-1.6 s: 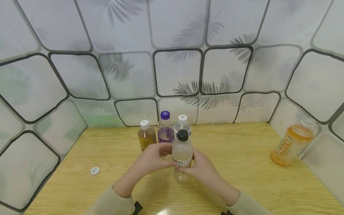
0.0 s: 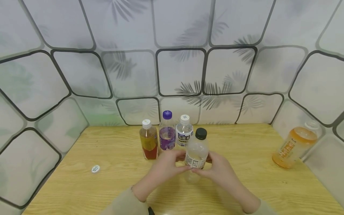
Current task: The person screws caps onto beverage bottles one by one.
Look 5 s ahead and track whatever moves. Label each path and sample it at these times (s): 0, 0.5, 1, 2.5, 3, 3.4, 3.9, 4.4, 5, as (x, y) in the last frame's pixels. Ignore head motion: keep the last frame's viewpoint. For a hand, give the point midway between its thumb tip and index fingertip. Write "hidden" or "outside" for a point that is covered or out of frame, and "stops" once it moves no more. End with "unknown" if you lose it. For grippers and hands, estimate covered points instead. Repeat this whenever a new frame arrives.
clear bottle with black cap: (196, 155) (203, 153) (207, 149) (206, 138) (205, 137) stops
left hand: (191, 160) (196, 159) (200, 155) (200, 149) (200, 150) stops
right hand: (194, 162) (201, 160) (205, 155) (204, 145) (203, 144) stops

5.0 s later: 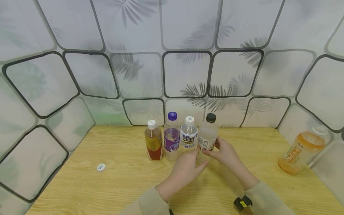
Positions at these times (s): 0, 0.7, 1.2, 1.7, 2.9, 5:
left hand: (203, 154) (199, 163) (185, 165) (169, 164) (130, 159) (102, 167)
right hand: (206, 144) (210, 150) (216, 155) (226, 158) (264, 169) (308, 150)

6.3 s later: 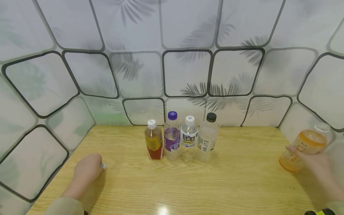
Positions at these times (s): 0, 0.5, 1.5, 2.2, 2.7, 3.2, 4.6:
orange drink bottle: (304, 149) (302, 147) (299, 145) (284, 140) (272, 138) (261, 138) (224, 143)
right hand: (303, 147) (296, 148) (295, 146) (277, 142) (263, 140) (251, 140) (214, 145)

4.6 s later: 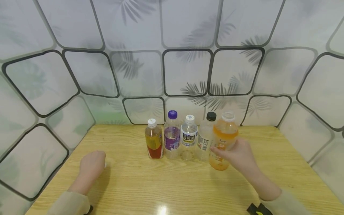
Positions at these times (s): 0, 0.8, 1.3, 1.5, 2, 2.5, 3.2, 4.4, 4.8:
orange drink bottle: (224, 142) (201, 152) (192, 161) (189, 163) stops
white bottle cap with green print: hidden hidden hidden hidden hidden (105, 165) (107, 165) (132, 151) (142, 147)
left hand: (102, 163) (102, 163) (102, 163) (102, 163) (103, 164) (103, 164) (105, 165) (134, 153) (143, 150)
right hand: (214, 144) (192, 154) (183, 162) (181, 163) (180, 164) (179, 165) (179, 167) stops

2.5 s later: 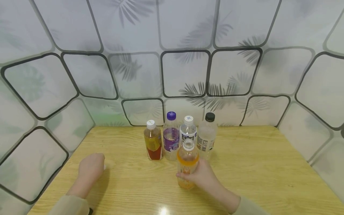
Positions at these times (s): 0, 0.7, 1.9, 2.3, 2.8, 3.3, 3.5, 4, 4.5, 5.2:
white bottle cap with green print: (104, 167) (106, 167) (132, 152) (142, 148) (157, 143) (171, 139) (175, 139) (184, 138) (189, 142) (189, 142)
left hand: (103, 166) (104, 167) (133, 155) (142, 152) (158, 145) (172, 140) (176, 139) (185, 138) (191, 142) (192, 140)

